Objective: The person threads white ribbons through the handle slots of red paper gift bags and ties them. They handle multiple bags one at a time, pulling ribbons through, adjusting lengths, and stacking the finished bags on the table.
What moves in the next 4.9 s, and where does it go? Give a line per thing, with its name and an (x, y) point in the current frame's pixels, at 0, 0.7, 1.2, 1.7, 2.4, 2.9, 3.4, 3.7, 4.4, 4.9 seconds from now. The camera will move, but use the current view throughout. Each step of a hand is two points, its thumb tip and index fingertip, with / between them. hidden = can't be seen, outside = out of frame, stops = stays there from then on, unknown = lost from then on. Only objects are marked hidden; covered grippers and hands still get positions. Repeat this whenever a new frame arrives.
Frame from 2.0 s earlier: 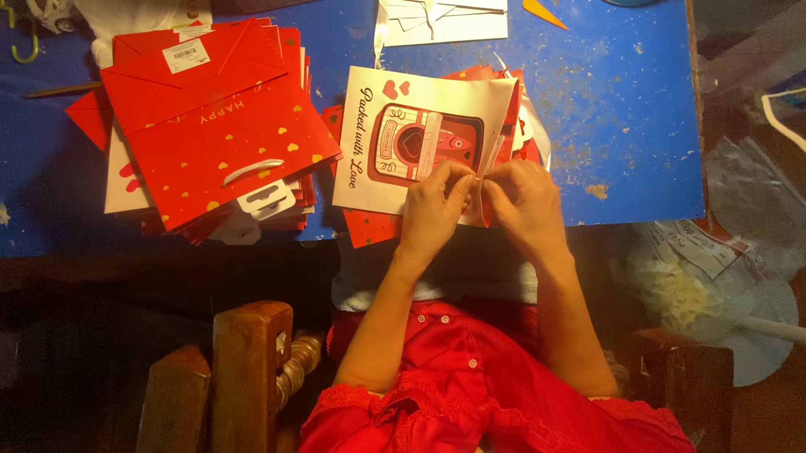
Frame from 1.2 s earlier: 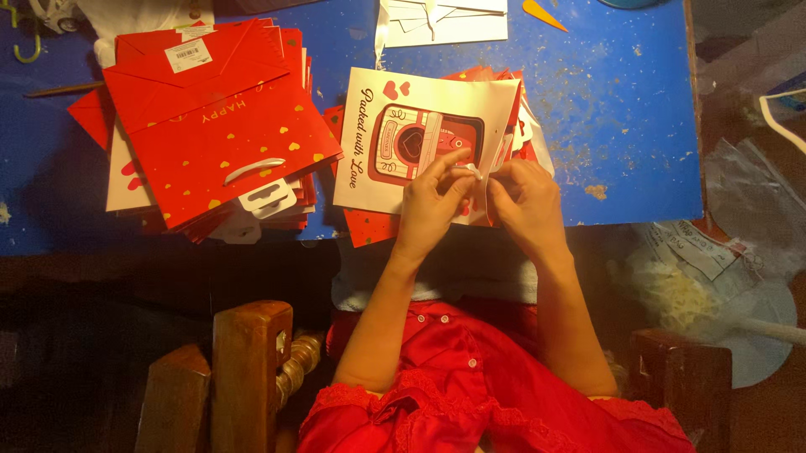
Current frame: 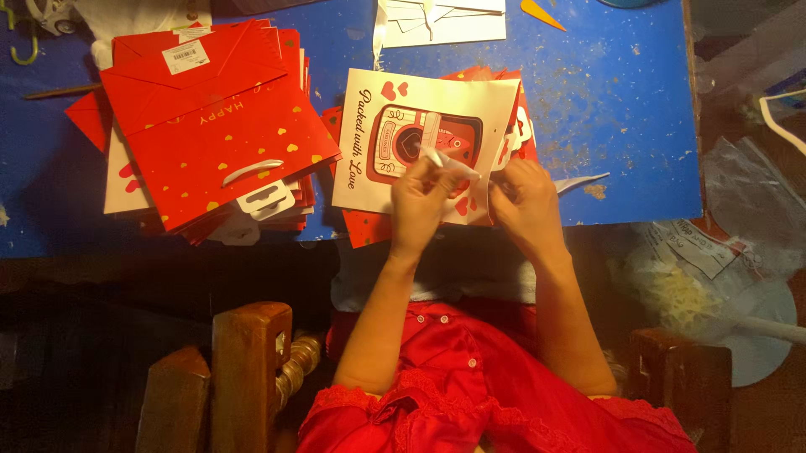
white ribbon: (458, 169) (444, 164) (442, 158) (437, 151) (432, 146) (420, 150) (422, 149) (407, 154) (385, 176) (360, 203)
left hand: (458, 171)/(457, 156) (438, 161)/(446, 160) (468, 171)/(467, 173) (464, 170)/(462, 168) (470, 174)/(466, 172) (467, 176)/(467, 172) (459, 171)/(465, 175) (448, 165)/(452, 166) (397, 176)/(404, 168) (292, 213)/(306, 202)
right hand: (491, 186)/(496, 185) (491, 188)/(494, 186) (491, 187)/(497, 185) (494, 188)/(498, 187) (493, 188)/(497, 186) (496, 189)/(492, 180) (493, 188)/(495, 185) (492, 188)/(492, 179) (492, 185)/(490, 166) (493, 185)/(493, 181)

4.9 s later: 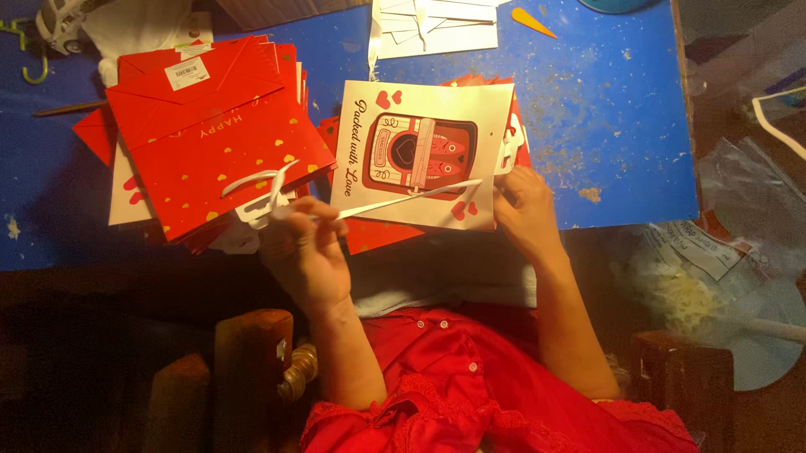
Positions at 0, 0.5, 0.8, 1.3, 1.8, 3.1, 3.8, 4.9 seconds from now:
white ribbon: (359, 210) (351, 222) (392, 236) (444, 221) (453, 228) (459, 229) stops
left hand: (292, 221)/(306, 210) (238, 233)/(247, 196) (339, 195)/(336, 184) (458, 128)/(457, 122) (463, 135)/(462, 128) (477, 141)/(473, 132) (478, 147)/(474, 144) (480, 148)/(476, 146)
right hand: (491, 189)/(492, 185) (489, 189)/(485, 176) (501, 181)/(491, 166) (505, 169)/(498, 159) (489, 144)/(498, 129) (489, 138)/(491, 140) (492, 139)/(494, 142) (506, 135)/(497, 146)

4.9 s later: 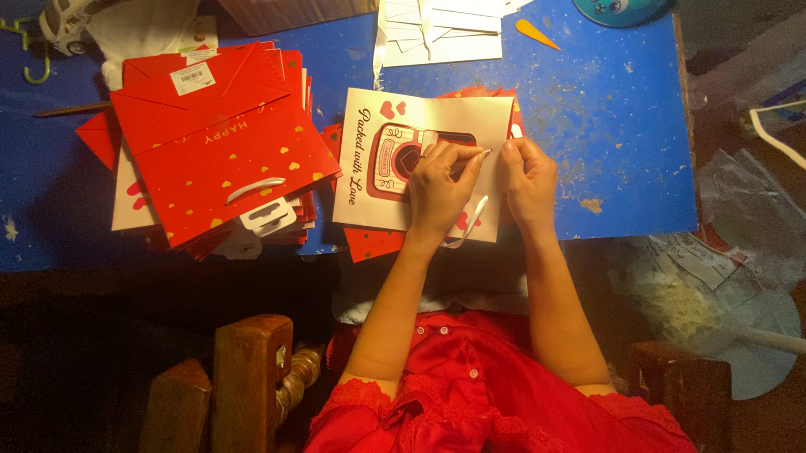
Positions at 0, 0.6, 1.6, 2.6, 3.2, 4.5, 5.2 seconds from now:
white ribbon: (461, 239) (462, 239) (458, 237) (462, 220) (461, 220) (465, 210) (465, 209)
right hand: (507, 143)/(498, 154) (507, 144)/(502, 150) (495, 155)/(491, 148) (499, 155)/(510, 130) (490, 152)/(498, 142) (518, 142)/(514, 141) (510, 145)/(505, 144)

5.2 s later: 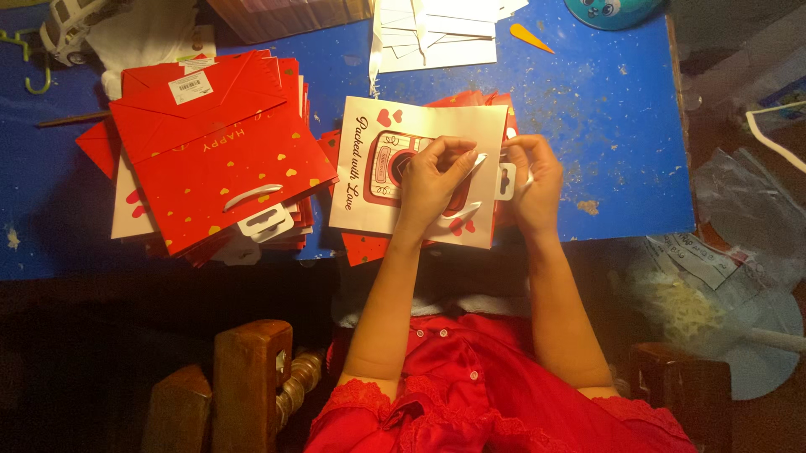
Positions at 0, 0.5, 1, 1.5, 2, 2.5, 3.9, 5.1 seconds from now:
white and red "Packed with Love" gift bag: (418, 171) (418, 171) (418, 171) (418, 171) (419, 171) (418, 171) (426, 163) (416, 200)
white ribbon: (463, 211) (463, 210) (471, 199) (468, 197) (472, 187) (492, 177) (487, 177) (462, 240)
left hand: (474, 154)/(471, 146) (474, 153)/(473, 145) (473, 151)/(473, 147) (481, 166)/(481, 154) (479, 163)/(480, 155) (485, 173)/(480, 154) (463, 189)/(459, 185) (441, 254)/(444, 240)
right hand: (507, 148)/(502, 147) (503, 156)/(501, 152) (497, 158)/(491, 152) (511, 149)/(507, 142) (519, 145)/(514, 146) (498, 161)/(495, 150) (473, 215)/(475, 207) (470, 235)/(467, 215)

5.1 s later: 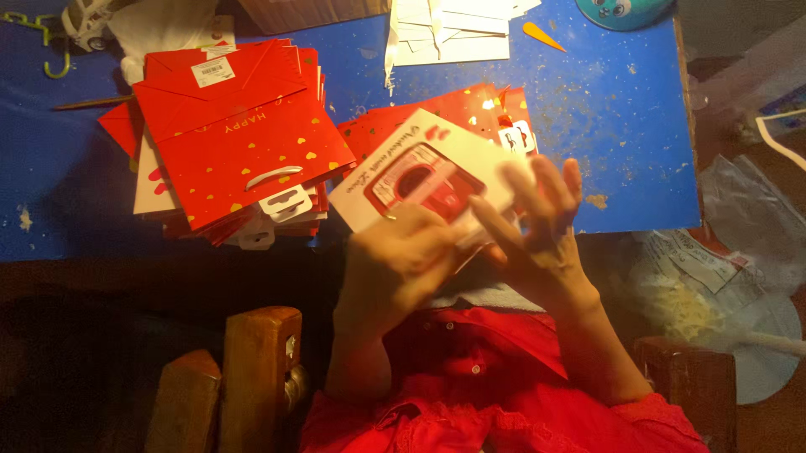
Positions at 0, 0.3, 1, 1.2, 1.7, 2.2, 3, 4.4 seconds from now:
white and red "Packed with Love" gift bag: (428, 189) (464, 188) (438, 140) (435, 136) (436, 135) (440, 128) (442, 125) (425, 135)
white ribbon: (472, 229) (545, 200) hidden hidden hidden hidden hidden hidden
white ribbon: (392, 47) (392, 47) (392, 47) (392, 47) (392, 47) (401, 46) (604, 230) (520, 247)
left hand: (451, 243)/(455, 229) (432, 276)/(418, 270) (514, 195)/(488, 156) (513, 182)/(482, 149) (520, 179)/(488, 146) (524, 167)/(492, 138) (520, 160)/(492, 134) (473, 164)/(472, 160)
right hand: (479, 227)/(477, 206) (561, 205)/(556, 197) (531, 137)/(524, 121) (516, 112)/(516, 92) (458, 52)/(441, 48) (451, 30)/(454, 34) (727, 212)/(711, 208) (484, 162)/(488, 157)

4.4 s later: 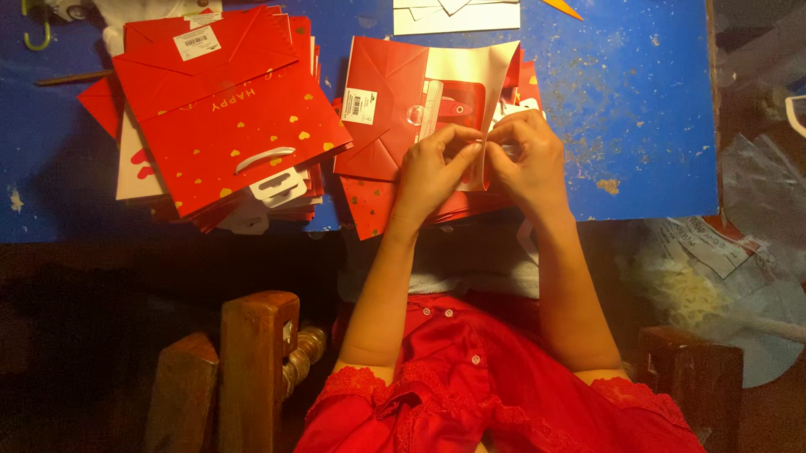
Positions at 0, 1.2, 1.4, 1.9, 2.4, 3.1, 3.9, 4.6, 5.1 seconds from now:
white ribbon: (525, 234) (471, 134) (472, 134) (450, 129) (445, 147) (434, 127) (414, 125) (391, 137) (419, 151)
left hand: (478, 144)/(477, 140) (473, 139)/(471, 137) (480, 143)/(477, 135) (440, 123)/(444, 127) (476, 141)/(475, 140) (465, 139)/(466, 138) (429, 126)/(442, 127) (419, 129)/(423, 128) (401, 155)/(407, 151)

